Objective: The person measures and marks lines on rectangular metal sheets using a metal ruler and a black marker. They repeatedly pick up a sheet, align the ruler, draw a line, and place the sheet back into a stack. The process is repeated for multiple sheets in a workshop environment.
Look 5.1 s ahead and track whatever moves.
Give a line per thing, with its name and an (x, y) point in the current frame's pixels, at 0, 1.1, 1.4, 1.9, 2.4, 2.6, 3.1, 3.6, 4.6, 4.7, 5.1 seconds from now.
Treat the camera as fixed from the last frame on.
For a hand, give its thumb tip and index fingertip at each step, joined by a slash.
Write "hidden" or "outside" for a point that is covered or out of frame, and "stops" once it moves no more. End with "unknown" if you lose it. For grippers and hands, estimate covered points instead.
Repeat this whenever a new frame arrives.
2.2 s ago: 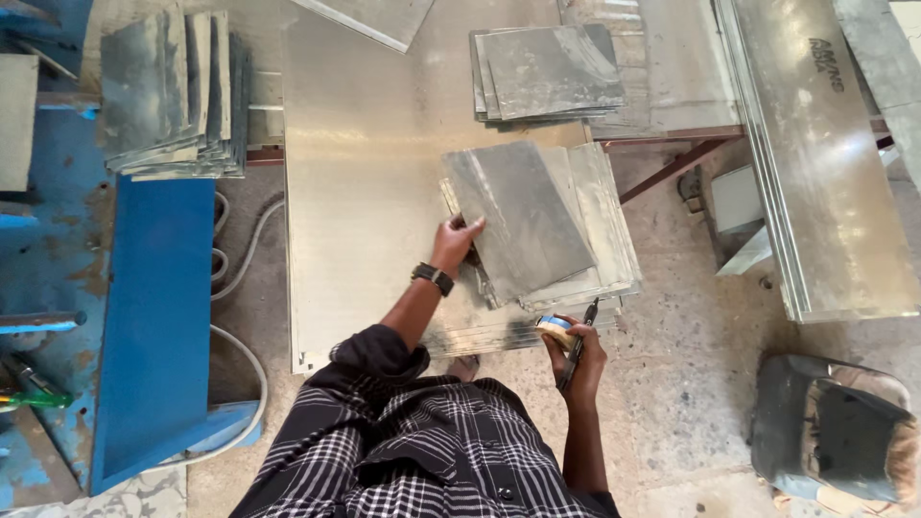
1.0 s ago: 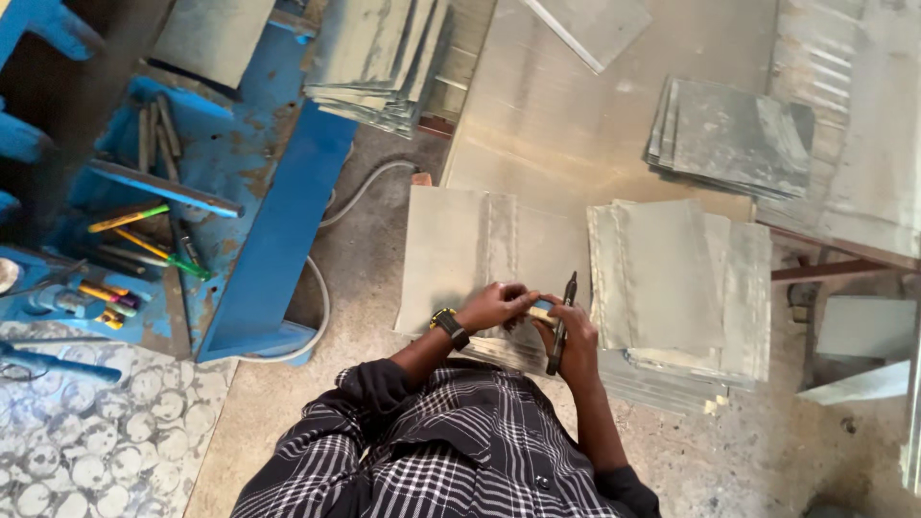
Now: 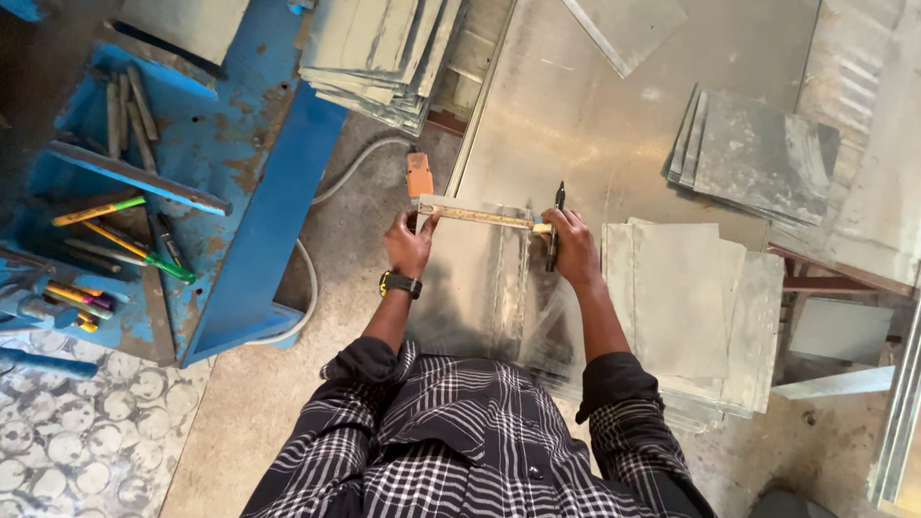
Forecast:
black marker: (555, 227) (565, 228) (569, 231) (574, 225) (571, 208) (570, 206) (569, 206) (566, 208) (573, 207) (577, 207) (567, 233)
left hand: (438, 216)/(418, 215) (452, 194)/(442, 184) (542, 257)/(534, 224) (543, 265)/(535, 229) (547, 263)/(537, 228) stops
right hand: (542, 232)/(545, 217) (555, 233)/(557, 221) (556, 234)/(562, 223) (551, 236)/(559, 220) (547, 214)/(548, 208) (550, 212)/(551, 209) (549, 213)/(549, 209) (545, 215)/(547, 210) (551, 203)/(556, 201) (556, 199)/(560, 195) (563, 251)/(558, 222)

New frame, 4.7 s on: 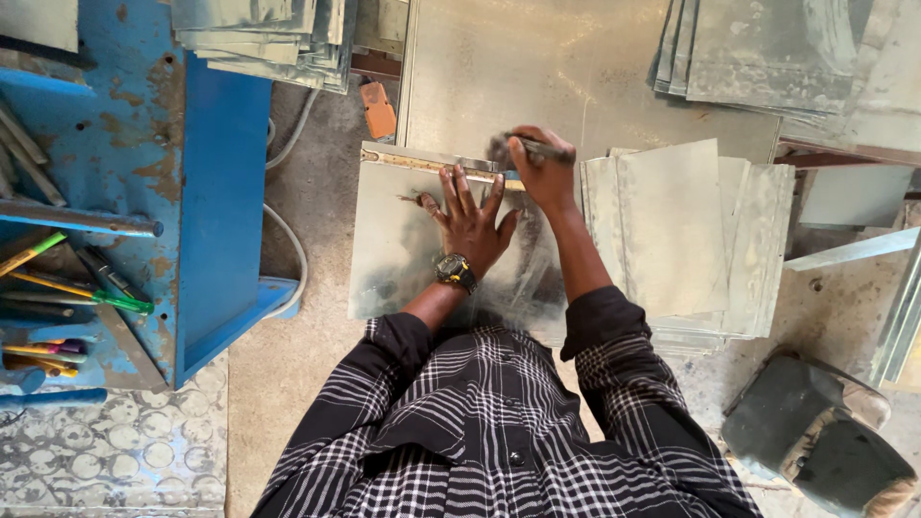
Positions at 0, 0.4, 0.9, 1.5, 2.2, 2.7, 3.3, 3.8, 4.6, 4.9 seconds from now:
small blue and yellow tape measure: (514, 180) (521, 182) (496, 244) (489, 291) (485, 281) (499, 267) (500, 274) (506, 268) (508, 257) (509, 256)
black marker: (538, 147) (531, 178) (510, 249) (500, 291) (495, 284) (517, 247) (506, 271) (516, 251) (509, 255) (508, 255)
left hand: (516, 211)/(500, 174) (516, 209)/(504, 173) (487, 273)/(483, 235) (486, 319)/(475, 282) (476, 303)/(472, 271) (485, 302)/(476, 266) (483, 303)/(486, 264) (502, 311)/(491, 264) (499, 304)/(493, 258) (500, 301)/(493, 259)
right hand: (513, 141)/(517, 134) (530, 199)/(519, 168) (492, 264)/(492, 239) (488, 302)/(489, 290) (476, 300)/(482, 280) (497, 241)/(486, 239) (511, 282)/(492, 270) (503, 250)/(490, 236) (486, 262)/(490, 252) (486, 261)/(489, 251)

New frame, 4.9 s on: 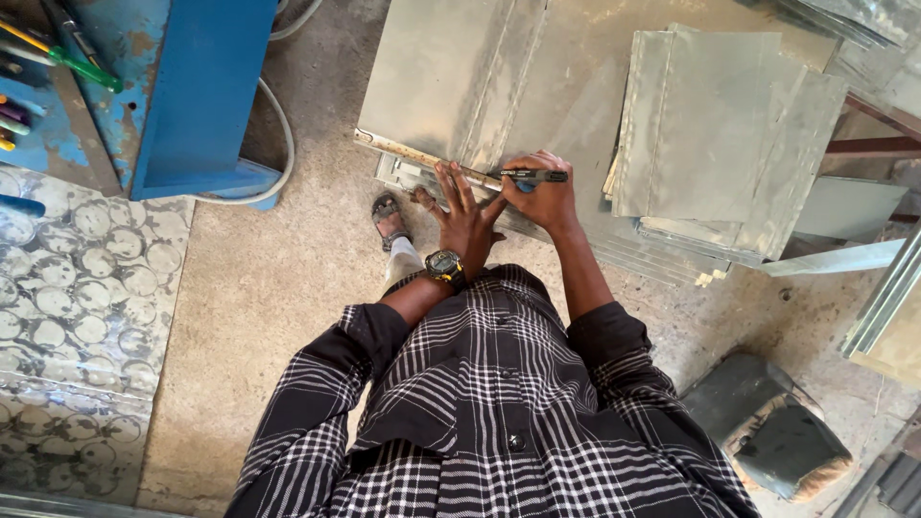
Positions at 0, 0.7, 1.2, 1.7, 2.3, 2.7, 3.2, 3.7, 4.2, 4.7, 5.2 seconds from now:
small blue and yellow tape measure: (524, 184) (522, 185) (523, 186) (527, 196) (522, 191) (523, 188) (523, 187) (506, 201) (536, 124) (532, 91) (531, 94)
black marker: (530, 176) (528, 177) (529, 179) (557, 169) (532, 188) (533, 184) (532, 183) (516, 199) (553, 119) (545, 84) (545, 83)
left hand: (503, 234)/(508, 183) (501, 234)/(508, 179) (502, 234)/(508, 180) (489, 219)/(512, 181) (491, 218)/(512, 176) (489, 212)/(515, 174) (492, 216)/(514, 175) (472, 223)/(493, 187) (511, 167)/(527, 109) (525, 155)/(522, 84) (522, 163)/(521, 83)
right hand: (504, 178)/(509, 168) (504, 180)/(507, 173) (505, 180)/(507, 173) (542, 158)/(545, 135) (513, 202)/(516, 177) (526, 194)/(519, 174) (528, 190)/(523, 173) (503, 206)/(504, 191) (533, 131)/(541, 110) (527, 95)/(531, 73) (528, 95)/(532, 70)

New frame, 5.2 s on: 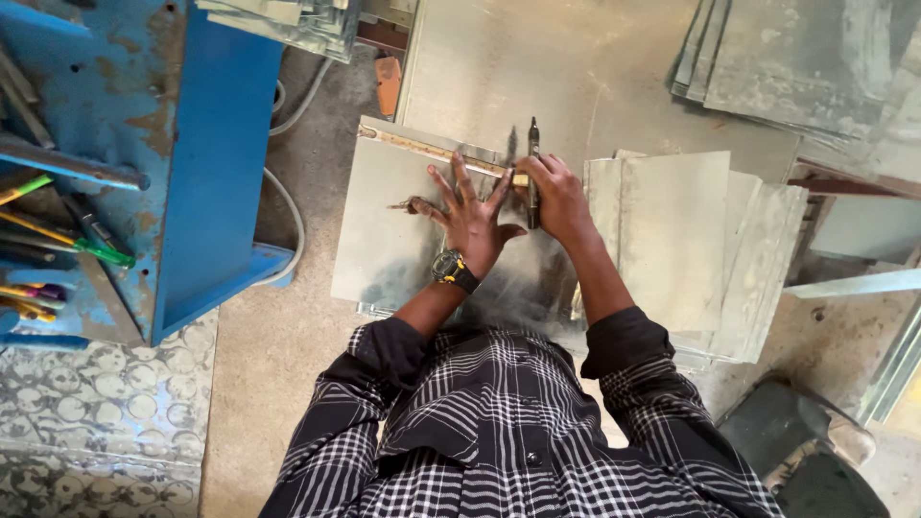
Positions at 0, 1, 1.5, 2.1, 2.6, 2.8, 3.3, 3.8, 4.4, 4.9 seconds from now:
rectangular metal sheet: (420, 220) (420, 220) (420, 220) (420, 220) (420, 220) (419, 216) outside outside stops
rectangular metal sheet: (669, 242) (669, 242) (669, 242) (669, 242) (669, 242) (669, 242) (669, 242) (669, 242) (669, 242) (657, 213)
small blue and yellow tape measure: (522, 180) (520, 177) (520, 177) (522, 178) (553, 209) (562, 229) (596, 234) (614, 269) (699, 319) (709, 367)
black marker: (534, 173) (531, 171) (531, 171) (533, 170) (572, 205) (582, 231) (617, 242) (634, 280) (717, 339) (728, 387)
left hand: (524, 238)/(512, 169) (524, 234)/(511, 169) (524, 232)/(512, 166) (526, 233)/(513, 164) (378, 202)/(332, 191) (346, 204)/(340, 227) outside outside (594, 200)/(571, 204) (620, 159)/(606, 159)
right hand: (519, 184)/(520, 163) (536, 180)/(517, 158) (533, 180)/(520, 162) (537, 177)/(521, 161) (548, 216)/(556, 196) (554, 235)/(565, 216) (584, 237)/(604, 226) (601, 269)/(624, 263) (683, 313)/(712, 319) (694, 354)/(724, 363)

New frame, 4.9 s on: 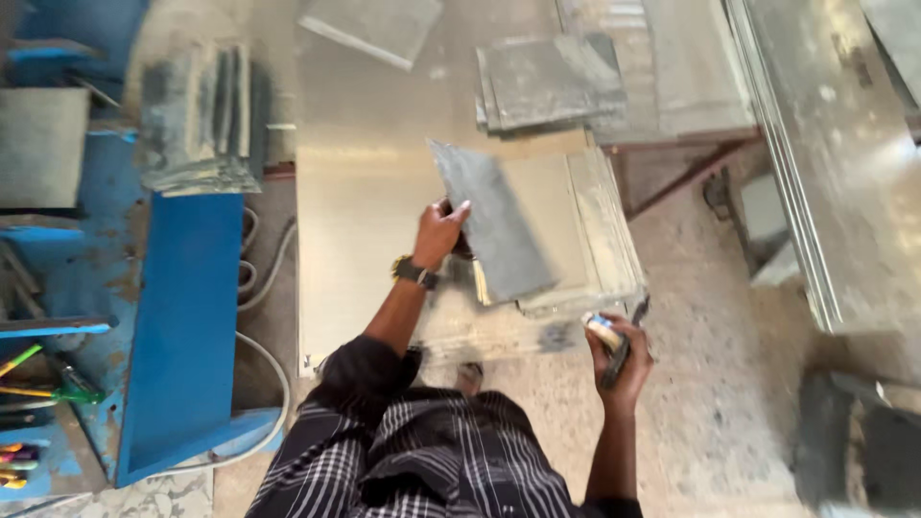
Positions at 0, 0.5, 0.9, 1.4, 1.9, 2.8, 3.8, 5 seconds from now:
rectangular metal sheet: (497, 223) (328, 279) (289, 248) stops
small blue and yellow tape measure: (603, 331) (560, 320) (470, 295) (392, 243) (396, 214) (392, 209) (400, 209) (402, 210)
black marker: (626, 342) (580, 328) (489, 296) (395, 238) (395, 205) (394, 200) (400, 174) (399, 177)
left hand: (469, 200)/(465, 205) (371, 250)/(370, 255) (397, 262)/(389, 269) (324, 241)/(323, 247) (291, 229)/(280, 237) (397, 239)/(384, 210) (408, 235)/(389, 208) (411, 239)/(393, 212)
right hand: (587, 325)/(612, 322) (547, 325)/(565, 315) (459, 302)/(469, 285) (385, 249)/(375, 234) (388, 217)/(383, 204) (399, 206)/(383, 198) (382, 189)/(386, 185) (385, 196)/(388, 191)

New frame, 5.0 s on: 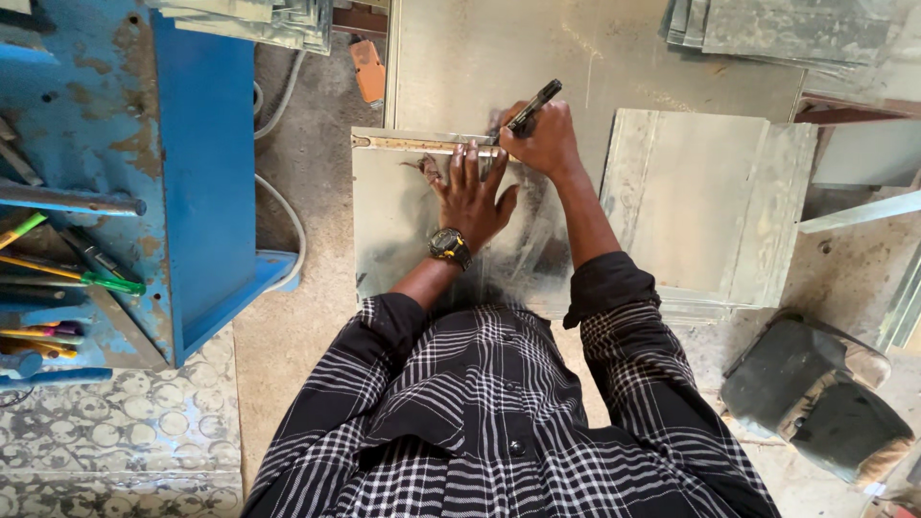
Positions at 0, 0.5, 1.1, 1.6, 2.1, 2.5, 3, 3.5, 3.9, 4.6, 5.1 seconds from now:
small blue and yellow tape measure: (514, 150) (514, 152) (515, 152) (519, 153) (523, 151) (519, 158) (492, 253) (492, 249) (499, 245) (516, 240) (524, 235)
black marker: (530, 109) (528, 113) (529, 115) (547, 116) (540, 150) (535, 157) (506, 257) (505, 256) (511, 249) (537, 225) (524, 233)
left hand: (513, 188)/(502, 150) (513, 187)/(503, 148) (514, 189)/(504, 149) (514, 188)/(505, 147) (514, 188)/(504, 146) (508, 194)/(500, 151) (490, 279)/(480, 246) (489, 276)/(482, 246) (493, 279)/(488, 242) (498, 277)/(494, 238) (499, 275)/(497, 238)
right hand: (504, 130)/(507, 123) (502, 132)/(506, 123) (502, 134)/(508, 125) (515, 118)/(520, 109) (517, 169)/(521, 138) (521, 171)/(518, 143) (495, 266)/(493, 247) (494, 266)/(491, 249) (499, 265)/(494, 238) (513, 236)/(509, 210) (499, 239)/(505, 230)

